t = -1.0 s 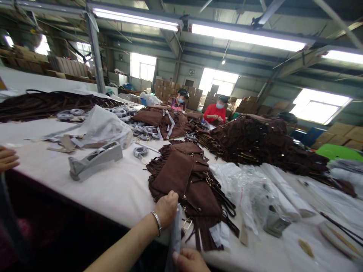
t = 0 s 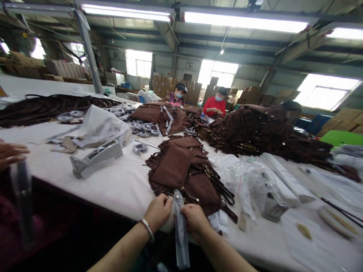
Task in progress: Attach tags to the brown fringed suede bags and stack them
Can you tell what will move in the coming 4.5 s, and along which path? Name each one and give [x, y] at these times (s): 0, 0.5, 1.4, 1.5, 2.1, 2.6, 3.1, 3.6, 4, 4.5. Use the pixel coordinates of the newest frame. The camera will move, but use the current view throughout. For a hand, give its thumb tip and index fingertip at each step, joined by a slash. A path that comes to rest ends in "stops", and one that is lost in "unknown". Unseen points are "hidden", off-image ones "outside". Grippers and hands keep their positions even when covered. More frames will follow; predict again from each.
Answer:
strap in translucent plastic sleeve: [181, 233] [164, 233] [161, 223] [160, 223] [159, 223] [158, 222] [159, 224] [163, 223] [166, 235] [165, 238]
left hand: [173, 195]/[171, 203] [175, 211]/[174, 217] [169, 210]/[172, 213] [169, 210]/[171, 213] [168, 209]/[170, 214] [166, 209]/[169, 213] [168, 210]/[170, 215] [170, 208]/[169, 216] [179, 209]/[178, 216] [174, 212]/[174, 221]
right hand: [180, 207]/[180, 212] [177, 215]/[175, 221] [175, 202]/[173, 199] [175, 202]/[174, 201] [176, 202]/[173, 199] [179, 201]/[177, 201] [174, 200]/[172, 200] [184, 199]/[180, 200] [176, 196]/[175, 207] [178, 194]/[177, 201]

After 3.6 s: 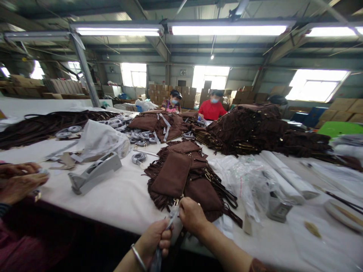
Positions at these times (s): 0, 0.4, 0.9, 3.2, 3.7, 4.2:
strap in translucent plastic sleeve: [164, 236] [168, 248] [167, 251] hidden hidden hidden
left hand: [171, 219]/[171, 227] [180, 218]/[180, 226] [175, 223]/[176, 232] unknown
right hand: [185, 207]/[181, 209] [177, 205]/[177, 217] [178, 203]/[178, 210] [280, 189]/[280, 195] [289, 208]/[288, 213] [281, 218]/[284, 226]

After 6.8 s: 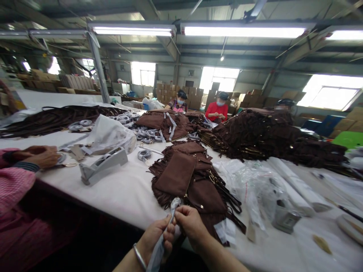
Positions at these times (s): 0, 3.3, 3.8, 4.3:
right hand: [174, 214]/[174, 218] [176, 210]/[179, 210] [175, 207]/[179, 209] [174, 211]/[178, 212]

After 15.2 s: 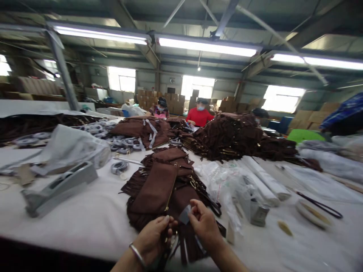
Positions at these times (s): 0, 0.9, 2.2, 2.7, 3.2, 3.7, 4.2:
brown strap with gold clasp: [166, 246] [164, 254] outside stops
small translucent plastic strip: [185, 215] [174, 217] [178, 267] [177, 268] [176, 267] [177, 261] [178, 267]
left hand: [170, 216]/[171, 221] [168, 222]/[171, 228] [170, 218]/[166, 227] stops
right hand: [190, 214]/[189, 202] [175, 208]/[177, 219] [173, 245]/[174, 255] [173, 243]/[174, 254] [173, 247]/[174, 259] [176, 248]/[177, 254] [175, 249]/[175, 255]

